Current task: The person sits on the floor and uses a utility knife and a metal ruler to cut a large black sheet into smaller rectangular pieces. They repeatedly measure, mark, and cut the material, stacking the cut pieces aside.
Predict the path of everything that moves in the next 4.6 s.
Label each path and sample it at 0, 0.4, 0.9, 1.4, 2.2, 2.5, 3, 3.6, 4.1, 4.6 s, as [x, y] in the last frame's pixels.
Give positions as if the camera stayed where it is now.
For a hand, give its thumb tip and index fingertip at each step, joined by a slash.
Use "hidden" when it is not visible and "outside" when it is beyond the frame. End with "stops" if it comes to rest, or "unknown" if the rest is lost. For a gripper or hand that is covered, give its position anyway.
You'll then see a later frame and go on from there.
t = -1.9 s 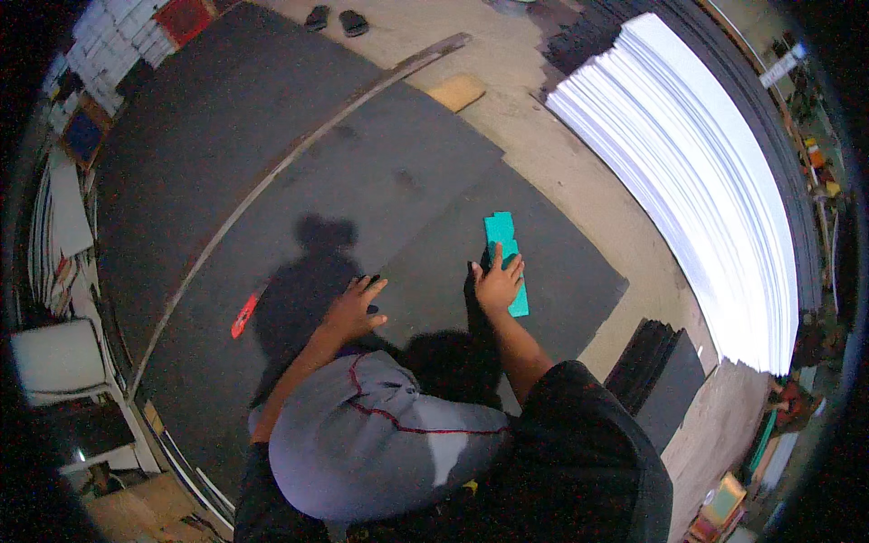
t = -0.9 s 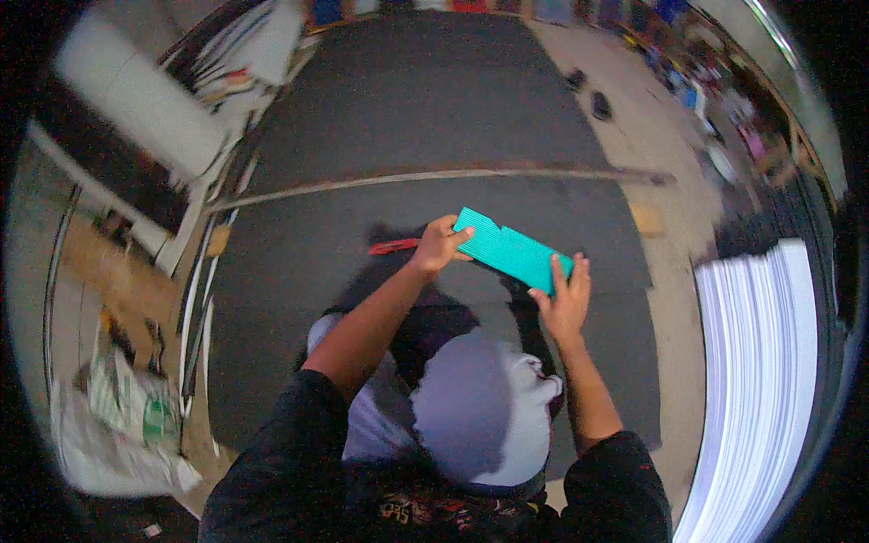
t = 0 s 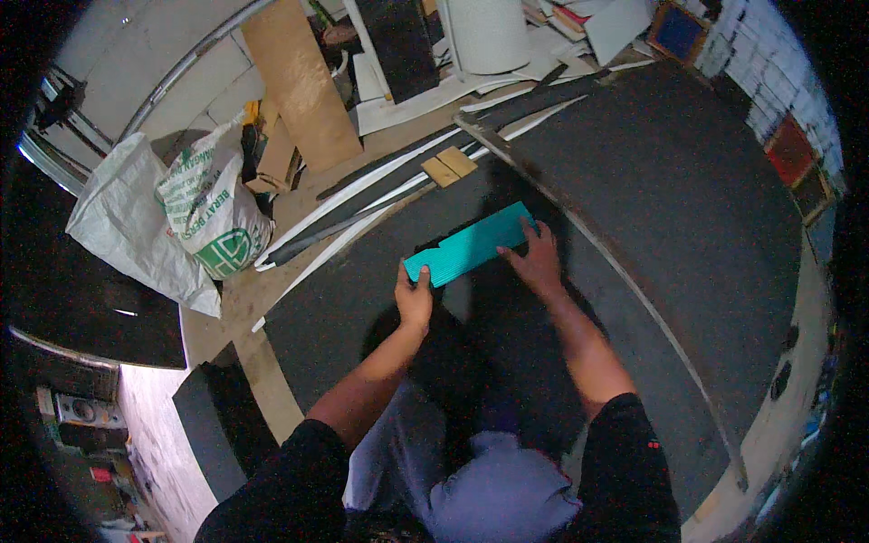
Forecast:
teal rectangular template: [468, 246] [439, 220] [434, 222] [432, 221] [433, 217] [433, 217] [420, 220] stops
left hand: [426, 266]/[403, 257] [401, 240]/[382, 238] [399, 243]/[380, 241] [395, 245]/[381, 244] [443, 217]/[428, 202] [444, 220]/[424, 202] [487, 364]/[507, 322] [489, 377]/[518, 368] [483, 386]/[514, 377] [477, 392]/[507, 379]
right hand: [501, 254]/[525, 220] [463, 223]/[482, 195] [458, 220]/[476, 190] [455, 220]/[471, 188] [451, 224]/[468, 195] [468, 257]/[490, 226] [501, 430]/[527, 396] [570, 466]/[578, 444] [566, 476]/[576, 454] [535, 478]/[561, 455]

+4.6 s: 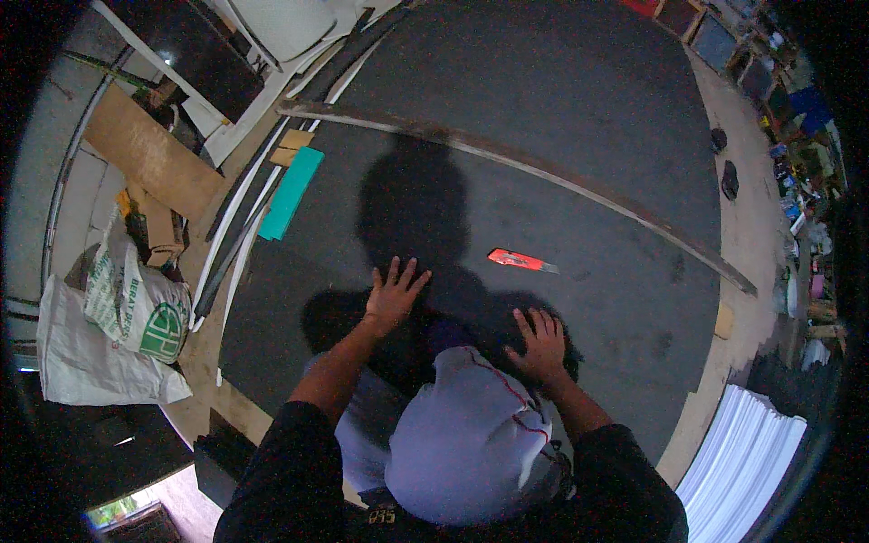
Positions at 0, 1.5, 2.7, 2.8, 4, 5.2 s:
teal rectangular template: [291, 193] [294, 204] [287, 197] [287, 198] [292, 231] hidden
red utility knife: [521, 261] [311, 150] [307, 148] [307, 148] [366, 159] hidden
left hand: [410, 298]/[426, 271] [271, 245]/[267, 249] [302, 172]/[288, 168] [302, 172]/[288, 169] [322, 215]/[286, 206] unknown
right hand: [511, 348]/[517, 311] [310, 164]/[311, 149] [323, 156]/[313, 146] [323, 156]/[312, 147] [377, 174]/[380, 171] unknown

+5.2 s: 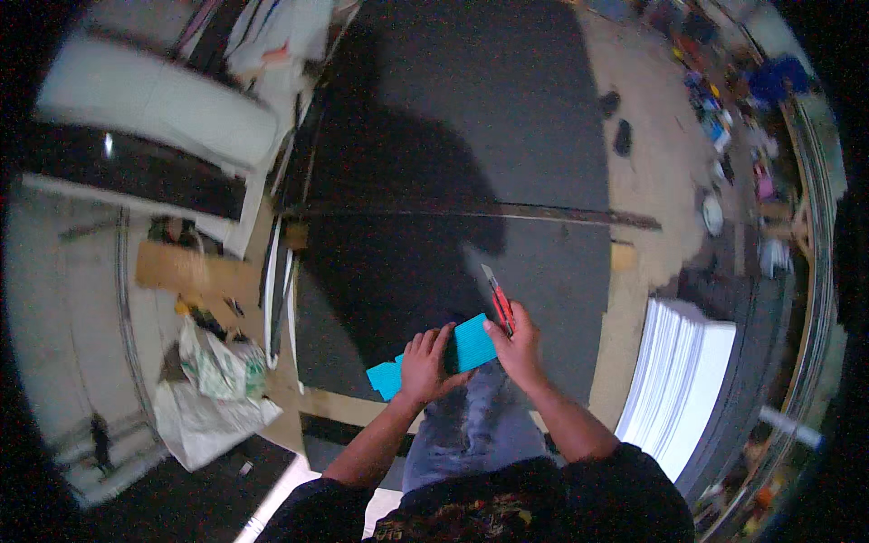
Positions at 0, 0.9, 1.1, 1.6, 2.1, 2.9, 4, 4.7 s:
teal rectangular template: [432, 357] [535, 286] [545, 270] [558, 255] [565, 271] [557, 287] stops
red utility knife: [501, 301] [614, 324] [621, 317] [610, 317] [584, 325] [567, 324] [569, 326] [572, 253]
left hand: [468, 370]/[450, 323] [533, 232]/[530, 210] [546, 213]/[544, 195] [576, 194]/[578, 189] [599, 232]/[598, 229] [577, 259]/[580, 260] [572, 262]/[571, 274] [570, 264]/[570, 275]
right hand: [488, 321]/[503, 304] [595, 328]/[604, 329] [600, 316]/[605, 321] [602, 309]/[597, 316] [577, 315]/[574, 324] [566, 316]/[565, 325] [567, 320]/[564, 332] [552, 246]/[572, 255]

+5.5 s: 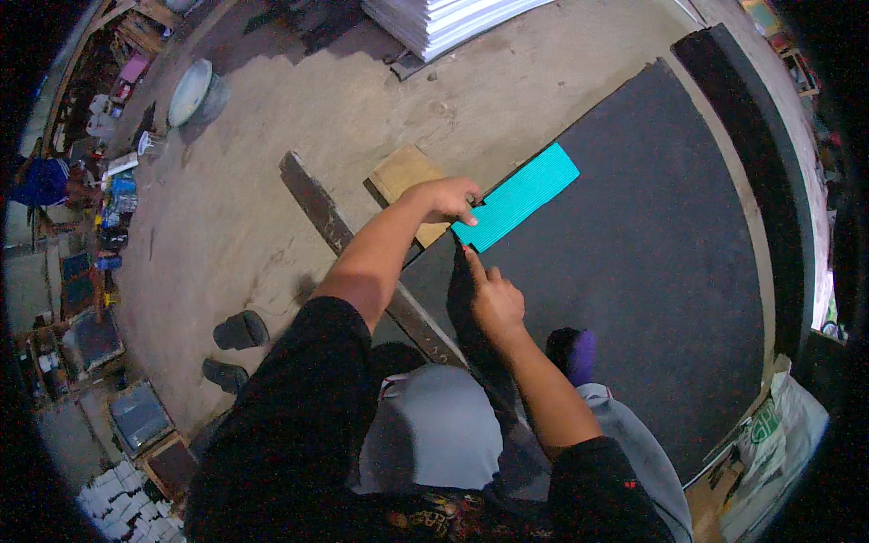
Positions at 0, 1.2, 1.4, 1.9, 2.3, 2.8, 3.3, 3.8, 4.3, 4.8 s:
teal rectangular template: [516, 197] [677, 225] stops
red utility knife: [466, 250] [647, 249] [602, 268] [585, 317] [582, 394] [563, 473] [592, 465] [599, 464] [610, 484] [610, 488]
long metal ruler: [418, 326] [418, 326] [418, 326] [418, 326] [418, 326] [488, 380] [525, 364] [534, 364] [544, 379] [545, 385]
left hand: [474, 226]/[483, 207] [547, 311]/[563, 279] [549, 308]/[564, 277] [551, 306]/[566, 275] [533, 341]/[555, 313] [481, 399]/[520, 395] [497, 377]/[536, 370] [519, 381]/[552, 370] [531, 413]/[566, 403] [538, 427]/[572, 415]
right hand: [484, 293]/[474, 253] [633, 248]/[637, 249] [597, 282]/[606, 282] [576, 323]/[584, 324] [583, 406]/[590, 397] [559, 479]/[581, 467] [586, 475]/[609, 462] [596, 471]/[618, 459] [601, 491]/[626, 478] [604, 496]/[627, 484]

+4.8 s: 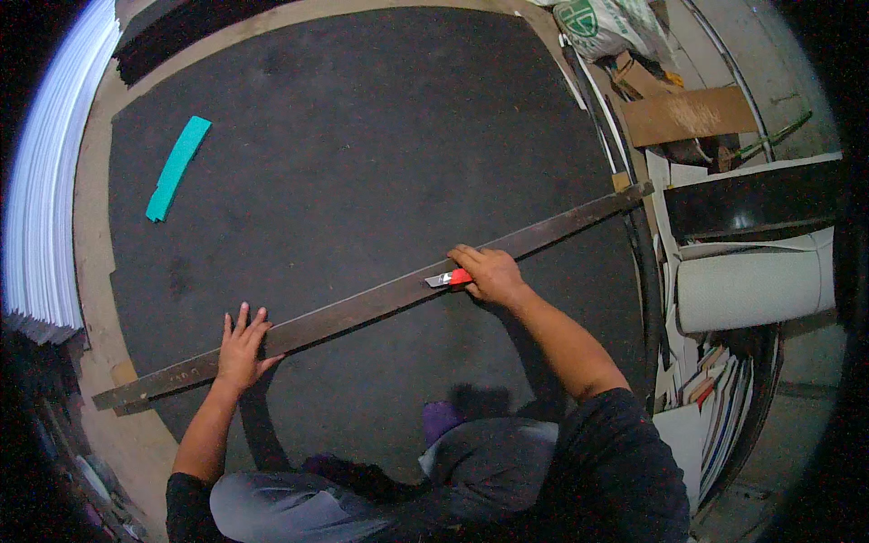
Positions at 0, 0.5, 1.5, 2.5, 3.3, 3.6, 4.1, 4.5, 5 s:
red utility knife: [454, 278] [505, 269] [527, 271] [543, 272] [507, 281] [510, 281] [511, 272] [535, 266] [534, 266]
long metal ruler: [380, 300] [320, 333] [323, 347] [334, 350] [417, 319] [425, 317] [419, 319] [422, 331] [432, 328]
left hand: [276, 359]/[267, 326] [307, 360]/[290, 322] [311, 371]/[290, 340] [316, 374]/[295, 343] [292, 386]/[281, 345] [296, 388]/[281, 345] [299, 349]/[257, 313] unknown
right hand: [470, 285]/[455, 253] [514, 282]/[500, 250] [541, 279]/[524, 250] [554, 276]/[538, 249] [519, 286]/[504, 253] [521, 285]/[509, 256] [511, 284]/[507, 250] [515, 279]/[551, 247] [517, 278]/[555, 249]

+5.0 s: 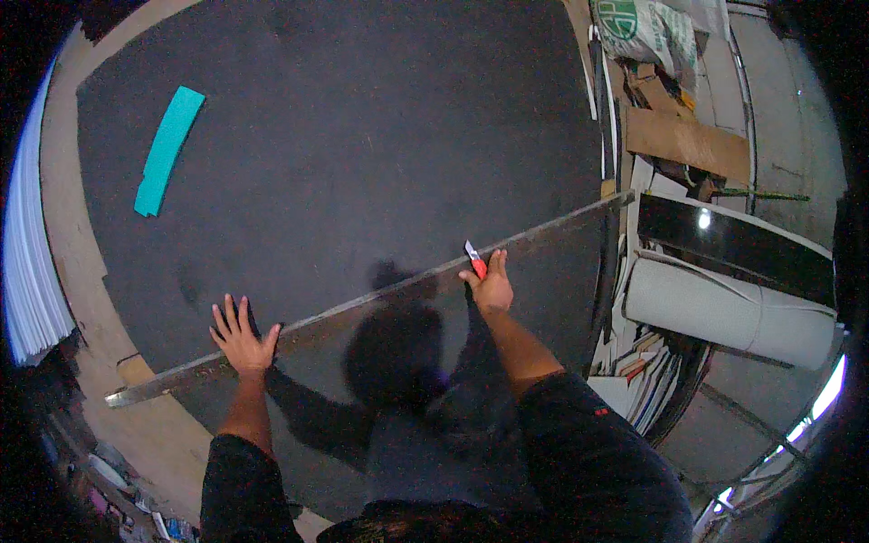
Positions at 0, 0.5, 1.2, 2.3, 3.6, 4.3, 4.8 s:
red utility knife: [478, 263] [483, 257] [349, 268] [345, 258] [177, 346] [223, 334] [334, 302]
long metal ruler: [380, 304] [371, 304] [300, 321] [253, 330] [157, 358] [244, 331] [316, 312]
left hand: [275, 326]/[242, 297] [282, 321]/[249, 292] [302, 302]/[274, 275] [145, 351]/[165, 356] [152, 355]/[173, 361] [150, 361]/[174, 357] [142, 370]/[168, 369]
right hand: [460, 273]/[500, 250] [465, 268]/[505, 248] [363, 278]/[355, 249] [354, 268]/[348, 250] [185, 348]/[191, 339] [229, 337]/[239, 327] [362, 304]/[356, 293]

